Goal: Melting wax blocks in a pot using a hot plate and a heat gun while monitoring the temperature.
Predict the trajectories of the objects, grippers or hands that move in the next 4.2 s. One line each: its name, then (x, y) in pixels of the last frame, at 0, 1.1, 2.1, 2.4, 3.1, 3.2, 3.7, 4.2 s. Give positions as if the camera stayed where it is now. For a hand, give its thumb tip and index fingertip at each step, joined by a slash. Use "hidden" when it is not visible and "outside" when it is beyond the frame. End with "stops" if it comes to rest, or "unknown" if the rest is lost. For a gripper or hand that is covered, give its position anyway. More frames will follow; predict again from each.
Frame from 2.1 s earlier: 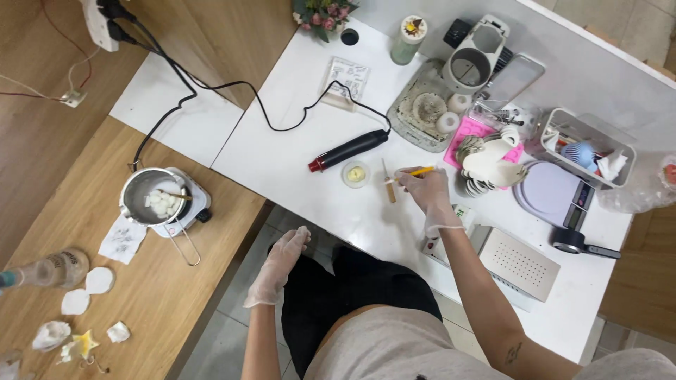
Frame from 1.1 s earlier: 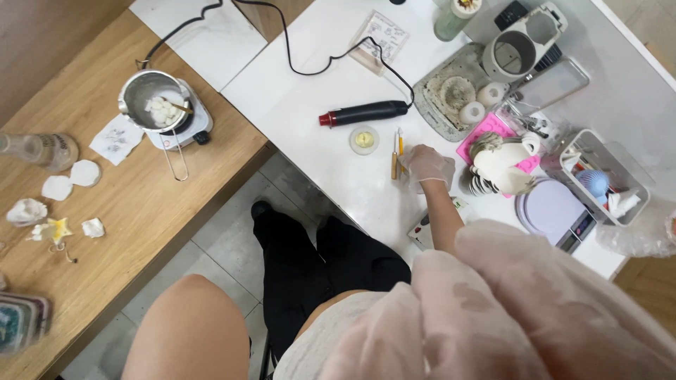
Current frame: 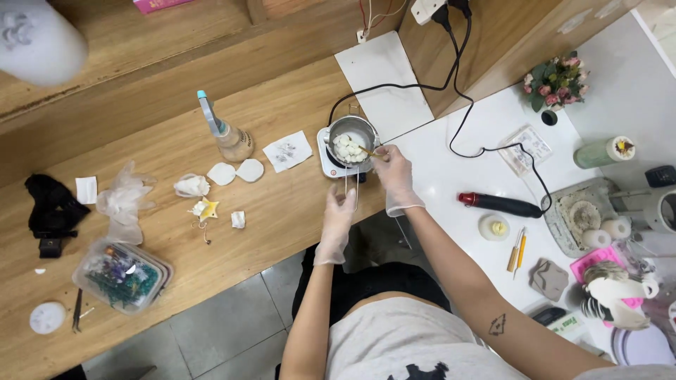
long gold spoon: (371, 152) hidden (354, 123) (360, 108) (349, 105) (347, 99) (358, 117) (353, 105)
steel melting pot with wire handle: (352, 140) (352, 127) (348, 126) stops
left hand: (352, 191)/(336, 185) (358, 158)/(360, 181) (348, 158)/(349, 176) stops
right hand: (373, 160)/(378, 152) (357, 93)/(365, 99) (366, 141)/(358, 135) (365, 114)/(359, 109) (354, 115)/(349, 111) (356, 108)/(354, 104) (363, 122)/(356, 115) (363, 112)/(359, 106)

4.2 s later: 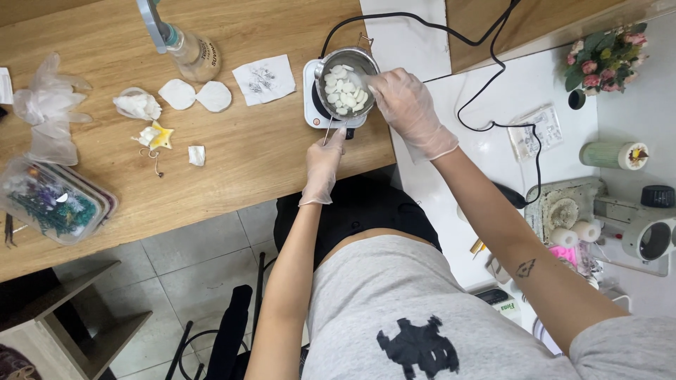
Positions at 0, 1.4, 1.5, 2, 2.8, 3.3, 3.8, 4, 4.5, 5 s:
long gold spoon: (362, 80) (359, 94) (364, 102) (363, 106) (363, 73) stops
left hand: (343, 130)/(342, 150) (342, 128)/(340, 152) (342, 128)/(341, 151) (341, 128)/(340, 151) (343, 127)/(341, 149) (338, 128)/(337, 143) (325, 128)/(330, 140) (314, 132)/(320, 143) (312, 138)/(319, 144) (334, 135)/(336, 147)
right hand: (372, 90)/(368, 80) (379, 106)/(367, 97) (382, 115)/(369, 102) (380, 125)/(372, 112) (373, 77)/(368, 70) (373, 68)/(392, 40) (352, 135)/(335, 136) (353, 129)/(335, 130) (353, 130)/(338, 132) (405, 109)/(395, 112)

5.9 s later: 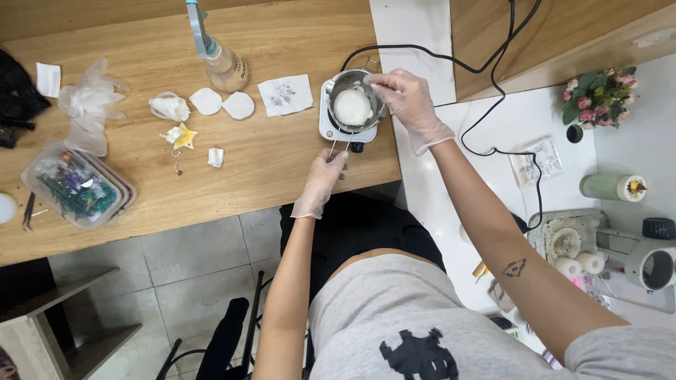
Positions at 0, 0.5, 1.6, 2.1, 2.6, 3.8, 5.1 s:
black and red heat gun: (518, 222) (518, 222) (516, 232) (629, 226) (657, 205) (584, 132) (508, 113)
long gold spoon: (368, 87) (374, 86) (379, 119) stops
steel melting pot with wire handle: (356, 101) (355, 100) (368, 121) stops
left hand: (346, 153)/(344, 158) (342, 155)/(341, 156) (453, 199)/(461, 177) (496, 204)/(486, 202) (537, 214)/(532, 216) (448, 115)/(434, 83) (406, 111)/(406, 106)
right hand: (375, 88)/(371, 81) (386, 79)/(380, 72) (512, 222)/(511, 237) (572, 206)/(545, 192) (623, 163)/(566, 137) (505, 80)/(519, 68) (542, 77)/(535, 64)

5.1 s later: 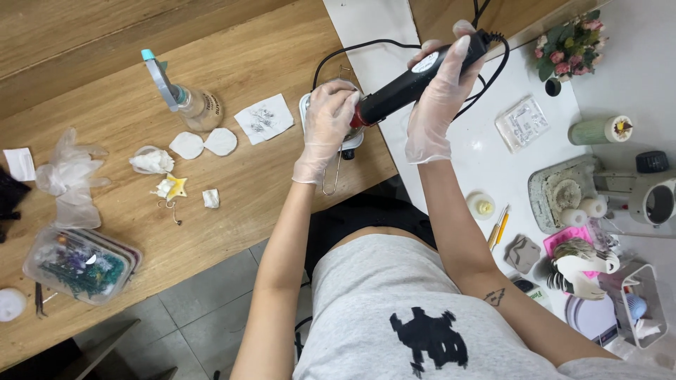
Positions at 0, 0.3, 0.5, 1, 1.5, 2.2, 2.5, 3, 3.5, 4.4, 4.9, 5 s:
black and red heat gun: (416, 82) (407, 68) (369, 65) (288, 68) (386, 58) (420, 123) (423, 124) (424, 122) (419, 116) (412, 118) stops
long gold spoon: (348, 112) (348, 112) (348, 112) (348, 112) (348, 112) (348, 112) (311, 96) (324, 74) (330, 89) stops
steel melting pot with wire handle: (330, 106) (330, 106) (330, 106) (321, 117) (321, 112) (330, 103) (330, 103) (330, 103) (330, 103) (331, 108) stops
left hand: (358, 100)/(358, 95) (301, 114)/(297, 106) (303, 157)/(298, 158) (319, 168)/(320, 165) (319, 166)/(323, 163) (347, 124)/(343, 108) (360, 100)/(358, 99) (323, 35)/(325, 35) (333, 56)/(320, 48) (324, 164)/(327, 164) (331, 170)/(330, 164) (330, 169)/(330, 165)
right hand: (460, 40)/(456, 29) (456, 29)/(439, 21) (416, 20)/(398, 16) (289, 14)/(285, 33) (411, 4)/outside (475, 103)/(454, 111) (478, 108)/(457, 117) (478, 106)/(458, 113) (474, 101)/(452, 107) (465, 101)/(444, 107) stops

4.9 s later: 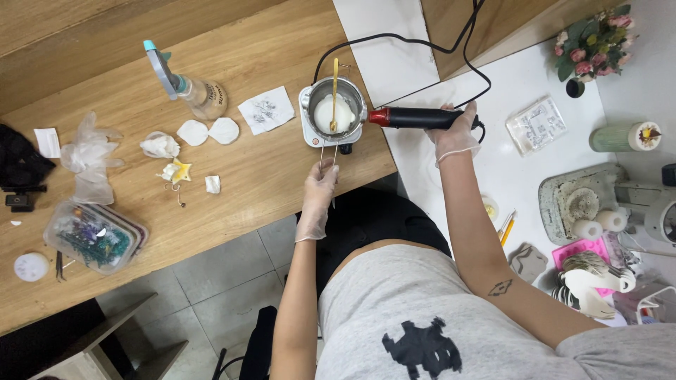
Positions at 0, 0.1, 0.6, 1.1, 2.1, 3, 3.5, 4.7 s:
black and red heat gun: (423, 118) (424, 119) (428, 120) (429, 119) (427, 120) (427, 118) (425, 101) (426, 110)
left hand: (337, 167)/(336, 161) (336, 166)/(337, 162) (341, 165)/(319, 143) (344, 172)/(316, 150) (344, 173)/(316, 153) (356, 190)/(333, 195) (545, 67)/(396, 94) (333, 170)/(334, 168)
right hand: (477, 104)/(453, 106) (478, 106)/(453, 108) (485, 110)/(459, 110) (483, 110)/(459, 111) (483, 111)/(457, 114) (482, 111)/(457, 111) (482, 91)/(456, 94) (481, 89)/(460, 94)

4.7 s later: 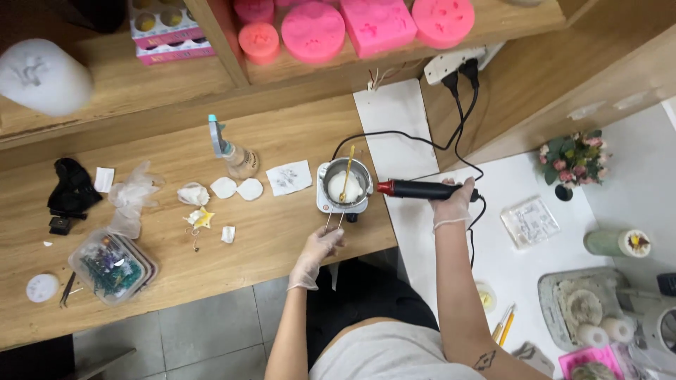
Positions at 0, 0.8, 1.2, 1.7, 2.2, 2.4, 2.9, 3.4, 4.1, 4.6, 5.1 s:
black and red heat gun: (426, 190) (422, 204) (419, 206) (417, 201) (414, 197) (413, 197) (418, 195) (417, 197) (417, 189) stops
steel melting pot with wire handle: (346, 183) (345, 182) (344, 180) (345, 172) (344, 174) (344, 171) (343, 176) (345, 179) (346, 166) stops
left hand: (340, 231)/(341, 231) (336, 228)/(339, 226) (337, 219)/(339, 222) (340, 210)/(346, 213) (343, 212)/(347, 217) (345, 211)/(349, 215) (338, 212)/(342, 216) (339, 212)/(343, 216) (339, 206)/(341, 209) stops
right hand: (473, 177)/(456, 180) (473, 202)/(454, 202) (468, 210)/(448, 208) (467, 202)/(451, 205) (460, 194)/(446, 197) (460, 193)/(446, 196) (465, 191)/(451, 195) (464, 190)/(448, 194) (464, 183)/(446, 186) stops

